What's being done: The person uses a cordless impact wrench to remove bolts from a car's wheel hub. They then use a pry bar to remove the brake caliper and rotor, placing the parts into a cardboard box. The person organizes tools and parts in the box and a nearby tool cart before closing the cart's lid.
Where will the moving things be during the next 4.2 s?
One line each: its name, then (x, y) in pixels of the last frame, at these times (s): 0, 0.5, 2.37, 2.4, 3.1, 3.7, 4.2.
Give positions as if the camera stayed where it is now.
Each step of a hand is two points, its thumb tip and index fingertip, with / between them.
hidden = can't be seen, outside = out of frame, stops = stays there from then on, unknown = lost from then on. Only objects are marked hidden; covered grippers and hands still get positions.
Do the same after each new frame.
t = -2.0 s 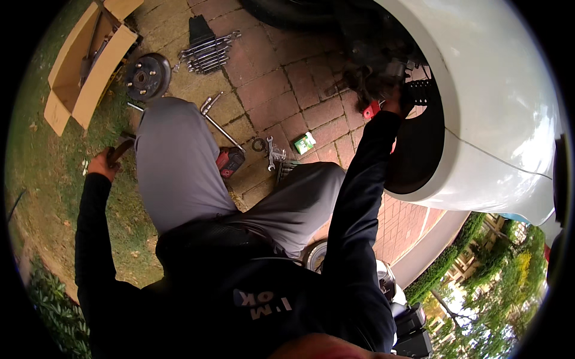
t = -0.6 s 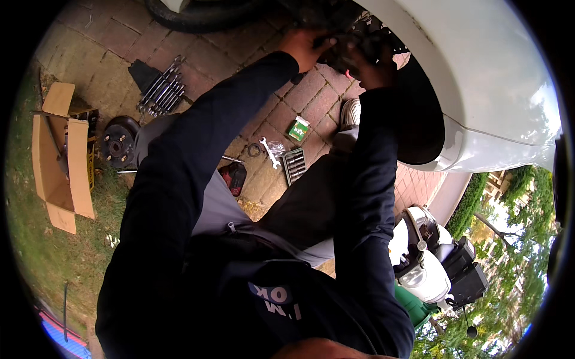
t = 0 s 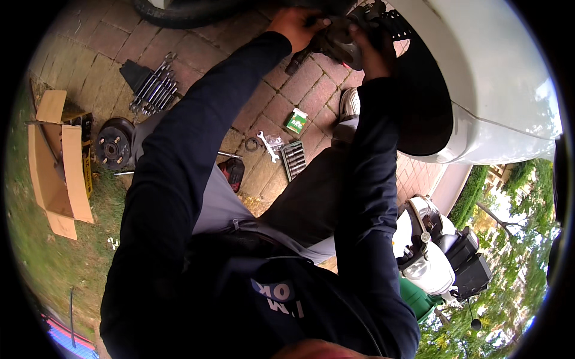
brake caliper: (343, 43) (338, 46) (335, 48) (335, 48) (356, 56) (357, 48) (354, 34)
left hand: (325, 24)/(318, 14) (312, 23)/(310, 14) (318, 33)/(318, 18) (319, 33)/(319, 18) (336, 41)/(324, 15) (282, 7)/outside (276, 16)/(272, 8)
right hand: (352, 28)/(367, 19) (345, 30)/(364, 27) (350, 35)/(360, 31) (348, 37)/(360, 31) (367, 68)/(364, 44) (364, 68)/(366, 39) (342, 52)/(373, 26)

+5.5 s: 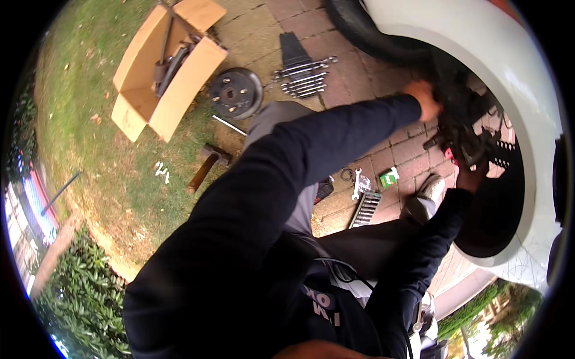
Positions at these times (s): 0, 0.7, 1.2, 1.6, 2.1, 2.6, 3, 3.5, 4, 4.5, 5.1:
brake caliper: (469, 145) (465, 141) (468, 146) (472, 153) (472, 153) (470, 143) (471, 144) (485, 144) (483, 119) (480, 129) (477, 133)
brake rotor with studded hub: (235, 92) (235, 90) (234, 91) (262, 76) (417, 137) (426, 143) (425, 145) (428, 149) (431, 150) (425, 144) (390, 140)
left hand: (441, 104)/(431, 94) (255, 90)/(216, 76) (243, 90)/(210, 75) (262, 75)/(238, 59) (418, 118)/(406, 116) (419, 129)/(411, 122) (418, 128)/(413, 125) (420, 134)/(415, 127) (428, 143)/(413, 123) (428, 152)/(400, 108) (391, 162)/(363, 108)
right hand: (458, 151)/(480, 145) (454, 152)/(479, 144) (452, 150)/(481, 144) (450, 159)/(469, 162) (441, 153)/(413, 133) (452, 141)/(477, 134) (453, 141)/(483, 142) (475, 133)/(498, 140) (471, 109)/(480, 106) (465, 122)/(482, 120) (399, 159)/(424, 142)

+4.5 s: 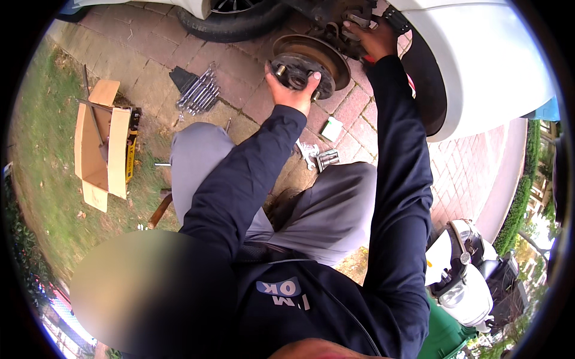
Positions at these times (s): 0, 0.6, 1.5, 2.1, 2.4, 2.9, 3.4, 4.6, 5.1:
brake caliper: (361, 20) (347, 19) stops
brake rotor with studded hub: (307, 69) (274, 89) (291, 98) (303, 84) (302, 82) (309, 85) (305, 86) (300, 85) (310, 88)
open cardboard box: (102, 146) (102, 146) (105, 143) (141, 160) stops
slide hammer with long rod: (101, 142) (101, 142) (101, 142) (124, 169) (131, 160) (108, 168) (99, 169) (122, 159) (122, 159)
dark metal pipe: (109, 173) (109, 173) (109, 173) (109, 173) (109, 173) (109, 173) (109, 173) (142, 149) (120, 174)
left hand: (317, 75)/(274, 60) (292, 108)/(236, 82) (132, 162)/(128, 160) (137, 168)/(127, 172) (150, 160)/(131, 165) (114, 171)/(102, 168) (108, 172)/(98, 163) (152, 154)/(149, 154) (131, 173)/(121, 171)
right hand: (346, 26)/(366, 14) (294, 99)/(316, 71) (298, 118)/(304, 90) (321, 97)/(327, 84) (316, 103)/(321, 88) (312, 109)/(330, 84) (309, 108)/(326, 81) (317, 107)/(327, 86) (324, 106)/(335, 86)

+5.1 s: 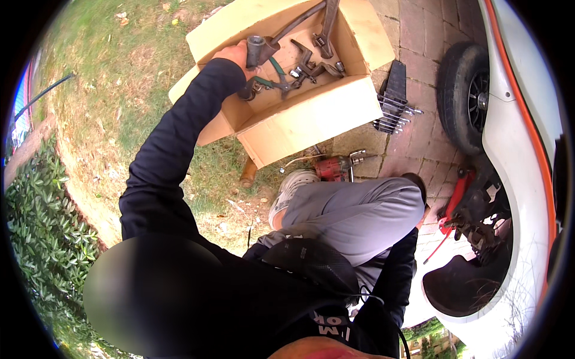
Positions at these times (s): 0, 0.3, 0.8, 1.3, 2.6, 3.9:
dark metal pipe: (253, 61) (264, 59) (280, 56) stops
rusty metal puller bracket: (313, 65) (321, 65) (269, 47) (240, 57) (246, 82) (246, 82)
green-handled snap ring pliers: (277, 79) (277, 79) (277, 79) (277, 79) (251, 61) (243, 69)
left hand: (256, 68)/(245, 48) (303, 71)/(316, 55) (262, 46)/(253, 35) (227, 56)/(222, 49) (225, 68)/(223, 61) (235, 62)/(233, 43)

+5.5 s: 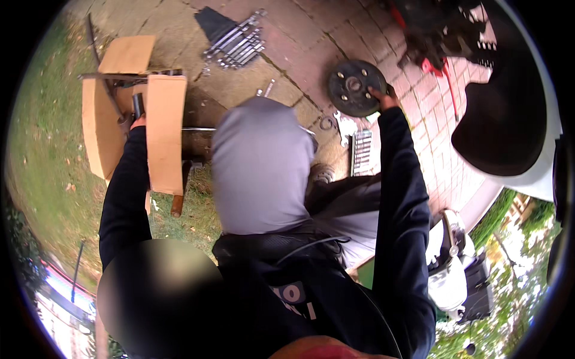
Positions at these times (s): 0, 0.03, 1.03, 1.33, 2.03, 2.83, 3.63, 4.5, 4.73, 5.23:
brake rotor with studded hub: (357, 88) (355, 89) (325, 77) (280, 79) (104, 120) (137, 123) stops
left hand: (146, 117)/(142, 119) (144, 116)/(140, 118) (136, 115)/(130, 114) (138, 128)/(125, 125) (102, 258)/(101, 258) (41, 212)/(42, 210) (49, 200)/(47, 188) (47, 188)/(48, 178) (66, 193)/(64, 172) (189, 210)/(185, 195)
right hand: (364, 88)/(374, 81) (365, 89)/(373, 83) (326, 96)/(345, 75) (285, 107)/(305, 58) (99, 127)/(102, 84) (41, 202)/(37, 189) (51, 204)/(40, 183) (129, 169)/(123, 144) (168, 107)/(177, 85) (246, 59)/(210, 38)

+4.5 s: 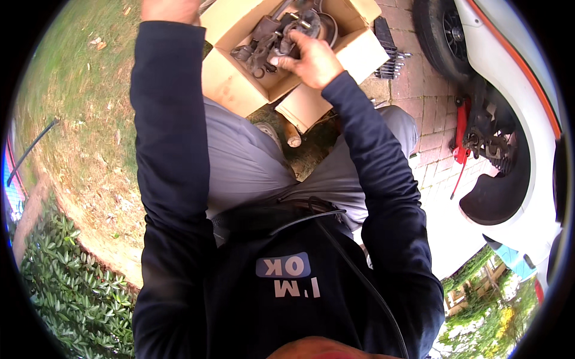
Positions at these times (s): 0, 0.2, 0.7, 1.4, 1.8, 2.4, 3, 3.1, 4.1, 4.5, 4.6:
wooden-handled hammer: (290, 132) (290, 132) (291, 124) (318, 75) (230, 27) outside stops
wrench set in black holder: (389, 54) (389, 54) (377, 49) (380, 68) (377, 76) (384, 75) (306, 16) (300, 20) (308, 38) stops
steel extension bar: (323, 99) (323, 99) (323, 99) (323, 99) (323, 99) (323, 99) hidden hidden (307, 95) (351, 88) (368, 103)
L-shaped socket wrench: (364, 112) (364, 112) (364, 112) (364, 112) (364, 112) hidden hidden hidden (387, 136) (385, 150) (383, 151)
left hand: outside outside (282, 148)/(291, 131) (290, 95)/(253, 62) outside outside outside (268, 0)/outside (305, 101)/(310, 92) (347, 95)/(341, 92) (362, 108)/(356, 107)
right hand: (277, 60)/(289, 36) (363, 59)/(372, 53) (375, 72)/(373, 39) (370, 88)/(377, 66) (386, 72)/(387, 57) (384, 76)/(393, 66) (324, 30)/(325, 32) (322, 40)/(326, 35) (385, 150)/(390, 150) (377, 161)/(388, 162) (376, 161)/(390, 160)

